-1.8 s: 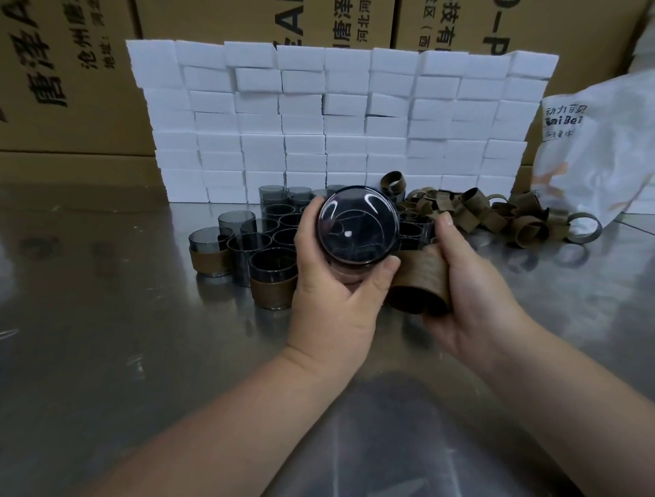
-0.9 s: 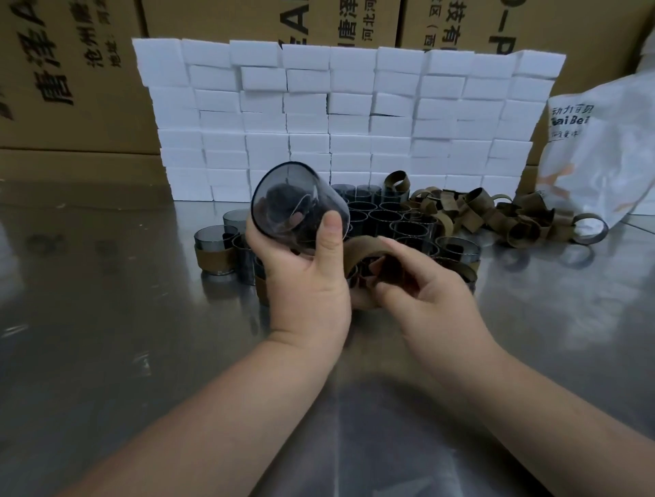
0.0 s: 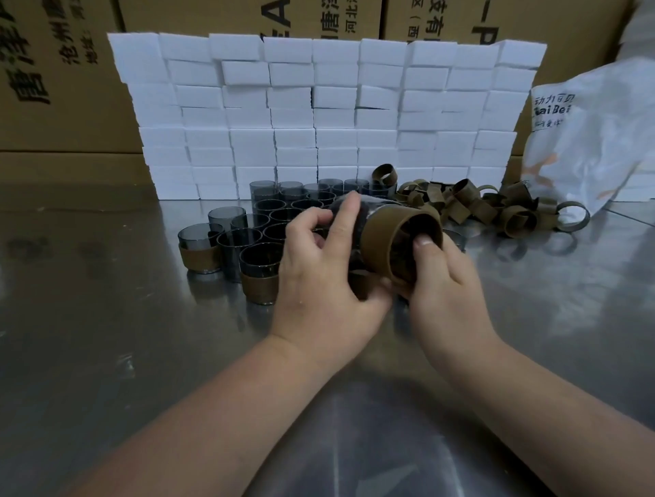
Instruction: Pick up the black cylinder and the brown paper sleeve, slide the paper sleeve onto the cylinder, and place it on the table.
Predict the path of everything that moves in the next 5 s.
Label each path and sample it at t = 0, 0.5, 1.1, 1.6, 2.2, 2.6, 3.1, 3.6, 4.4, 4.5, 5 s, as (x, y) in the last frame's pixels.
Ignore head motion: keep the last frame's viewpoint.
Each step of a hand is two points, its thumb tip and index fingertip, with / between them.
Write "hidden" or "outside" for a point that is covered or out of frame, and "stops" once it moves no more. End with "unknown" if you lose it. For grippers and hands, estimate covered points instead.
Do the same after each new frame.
smoky black glass cylinder: (368, 227) (368, 218) (372, 214) (371, 218) (368, 223) (354, 235) (376, 266) (366, 282) (366, 299) (367, 301) (369, 304)
brown paper sleeve: (400, 244) (379, 233) (378, 223) (377, 221) (373, 221) (359, 234) (379, 273) (367, 291) (366, 298) stops
left hand: (392, 275)/(356, 185) (358, 242)/(333, 194) (342, 228)/(336, 187) (334, 222)/(334, 187) (337, 216)/(344, 195) (321, 210)/(325, 184) (350, 260)/(378, 217) (350, 241)/(367, 252) (345, 234)/(350, 268) (347, 233)/(356, 270) (335, 219)/(346, 280)
right hand: (417, 236)/(378, 230) (398, 235)/(383, 200) (392, 254)/(381, 207) (388, 250)/(388, 201) (387, 246)/(385, 210) (362, 256)/(378, 208) (407, 230)/(373, 230) (399, 240)/(371, 256) (381, 253)/(386, 291) (381, 254)/(387, 292) (384, 251)/(392, 295)

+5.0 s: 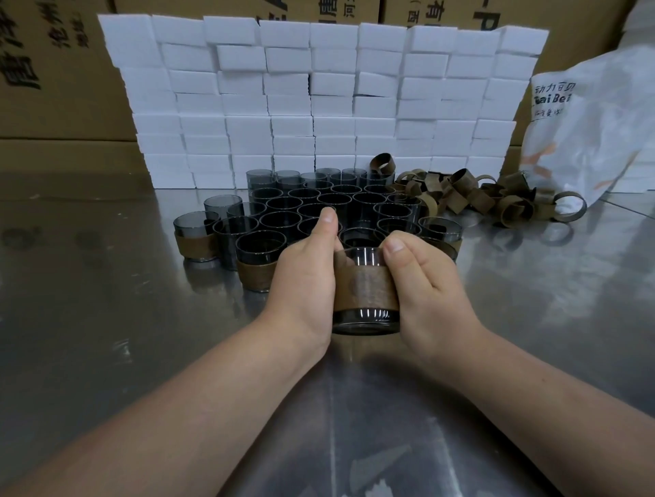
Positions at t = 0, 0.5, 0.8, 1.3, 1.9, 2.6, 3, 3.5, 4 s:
smoky black glass cylinder: (364, 290) (363, 289) (347, 273) (353, 296) (370, 180) (352, 218) stops
brown paper sleeve: (364, 288) (363, 285) (347, 273) (354, 299) (366, 188) hidden hidden hidden hidden
brown paper sleeve: hidden hidden hidden hidden hidden hidden hidden (421, 184) (332, 187)
left hand: (332, 206)/(342, 266) (322, 205)/(341, 271) (288, 202)/(325, 261) (328, 228)/(348, 276) (340, 250)/(331, 234) (340, 256)/(333, 244) (341, 257)/(335, 248) (342, 256)/(336, 247) (341, 254)/(329, 237)
right hand: (381, 237)/(388, 280) (381, 236)/(386, 279) (371, 235)/(353, 220) (345, 272)/(322, 264) (379, 168)/(379, 182) (365, 191)/(370, 203) (425, 199)/(421, 187) (424, 197)/(434, 185) (323, 169)/(332, 182)

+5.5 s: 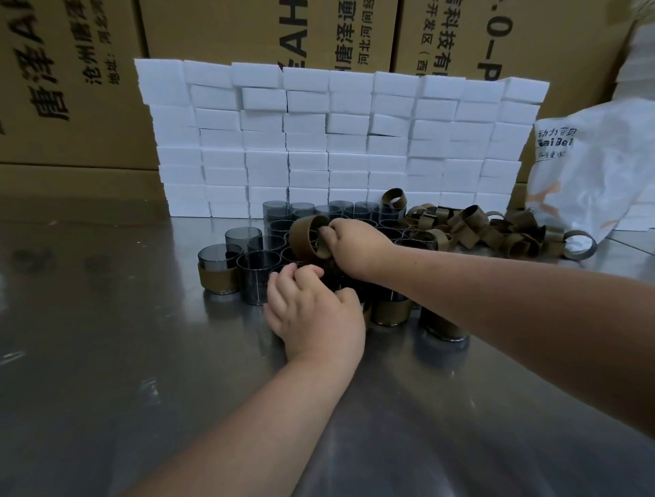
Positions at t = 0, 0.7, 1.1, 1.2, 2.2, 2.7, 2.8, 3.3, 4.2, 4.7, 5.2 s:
smoky black glass cylinder: (338, 271) (341, 234) (433, 256) (436, 291) (389, 266) (400, 260) (401, 261) (412, 253) (404, 260) (410, 265) (409, 274)
brown paper sleeve: (309, 238) (345, 173) (480, 195) (478, 228) (433, 299) (427, 293) (425, 296) (422, 280) (398, 265) (407, 258) (408, 260)
left hand: (333, 287)/(318, 265) (336, 278)/(315, 259) (407, 298)/(369, 236) (446, 319)/(398, 236) (392, 292)/(358, 226) (391, 305)/(378, 228) (397, 304)/(380, 228) (428, 293)/(390, 225) (375, 269)/(371, 234) (388, 260)/(391, 243) (382, 259)/(387, 256)
right hand: (325, 222)/(323, 237) (359, 167)/(349, 192) (443, 206)/(443, 219) (446, 238)/(445, 252) (402, 283)/(400, 293) (416, 282)/(407, 243) (414, 289)/(404, 239) (415, 284)/(408, 242) (395, 299)/(420, 232) (408, 293)/(417, 233) (409, 285)/(420, 248)

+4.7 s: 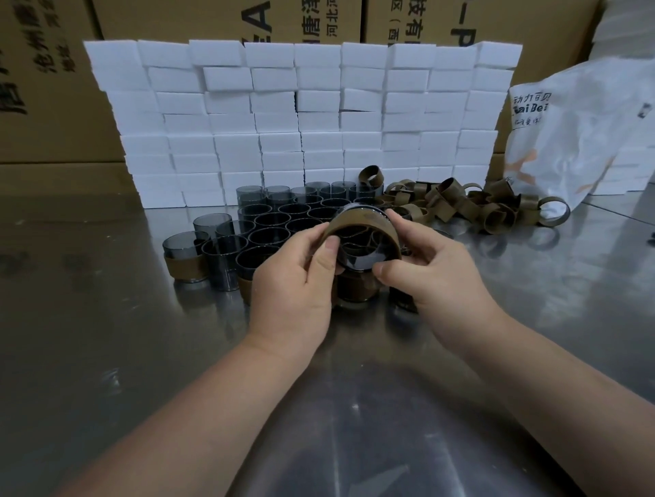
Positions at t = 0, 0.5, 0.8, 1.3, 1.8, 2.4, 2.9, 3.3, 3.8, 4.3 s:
smoky black glass cylinder: (361, 238) (360, 247) (357, 249) (357, 264) (369, 277) (375, 288) (375, 291) (369, 288) (372, 304) (364, 314)
brown paper sleeve: (362, 232) (362, 234) (359, 238) (363, 260) (373, 278) (378, 283) (376, 283) (369, 293) (374, 305) (364, 312)
left hand: (337, 233)/(344, 216) (334, 234)/(339, 230) (318, 227)/(331, 205) (320, 232)/(345, 216) (333, 261)/(363, 239) (337, 263)/(357, 271) (337, 263)/(358, 277) (343, 250)/(349, 274) (361, 250)/(366, 283) (335, 249)/(355, 298)
right hand: (367, 267)/(376, 206) (367, 259)/(375, 220) (363, 256)/(384, 205) (400, 230)/(353, 220) (401, 237)/(369, 261) (408, 233)/(381, 265) (407, 238)/(398, 280) (378, 245)/(362, 274) (376, 246)/(378, 298) (372, 248)/(372, 310)

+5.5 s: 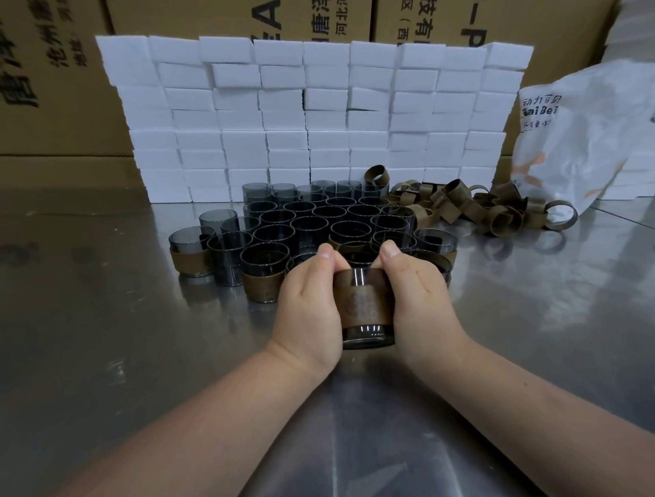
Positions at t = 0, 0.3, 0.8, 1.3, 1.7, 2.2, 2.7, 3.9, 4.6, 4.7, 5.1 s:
smoky black glass cylinder: (364, 306) (347, 280) (347, 273) (369, 250) (325, 216) (320, 216) (319, 232) (318, 244) hidden hidden hidden
brown paper sleeve: (363, 305) (347, 283) (352, 277) (365, 265) (335, 231) (326, 229) (325, 243) hidden hidden hidden hidden
smoky black glass cylinder: (273, 236) (273, 236) (273, 236) (273, 236) hidden hidden hidden (267, 156) (367, 242) (351, 245) (328, 252)
left hand: (330, 243)/(354, 293) (305, 240)/(325, 266) (339, 266)/(329, 259) (366, 263)/(346, 211) (334, 233)/(313, 229) (326, 215)/(306, 212) (320, 239)/(300, 242) (234, 142)/(257, 152) (340, 286)/(344, 216) (362, 282)/(324, 208) (355, 282)/(314, 219)
right hand: (375, 241)/(376, 292) (360, 267)/(346, 234) (348, 272)/(341, 228) (361, 261)/(368, 222) (367, 252)/(374, 204) (363, 258)/(355, 247) (358, 262)/(351, 265) (356, 265)/(352, 255) (331, 280)/(345, 225) (330, 287)/(331, 239) (422, 221)/(416, 175)

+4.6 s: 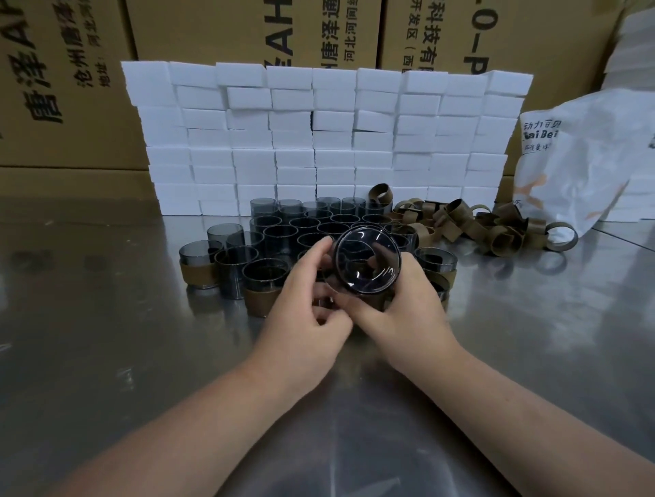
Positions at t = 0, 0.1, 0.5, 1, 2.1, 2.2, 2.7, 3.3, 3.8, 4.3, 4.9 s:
smoky black glass cylinder: (365, 262) (351, 265) (329, 270) (332, 273) (317, 264) (309, 259) (315, 254) (330, 258) (349, 260) (334, 253) (334, 255)
brown paper sleeve: hidden hidden hidden hidden (389, 193) (380, 218) (364, 281) (354, 284) (369, 277) (342, 265) (342, 252)
left hand: (340, 302)/(345, 236) (361, 300)/(327, 228) (355, 299)/(318, 238) (357, 305)/(318, 234) (348, 286)/(300, 228) (338, 280)/(287, 226) (335, 282)/(296, 217) (347, 299)/(314, 223) (371, 326)/(335, 232) (314, 276)/(313, 223) (313, 261)/(325, 220)
right hand: (332, 297)/(346, 246) (331, 303)/(333, 257) (419, 243)/(414, 200) (417, 224)/(414, 215) (377, 189)/(388, 188) (384, 221)/(374, 195) (369, 276)/(368, 233) (358, 261)/(350, 249) (379, 272)/(363, 231) (335, 293)/(356, 230) (349, 276)/(352, 240)

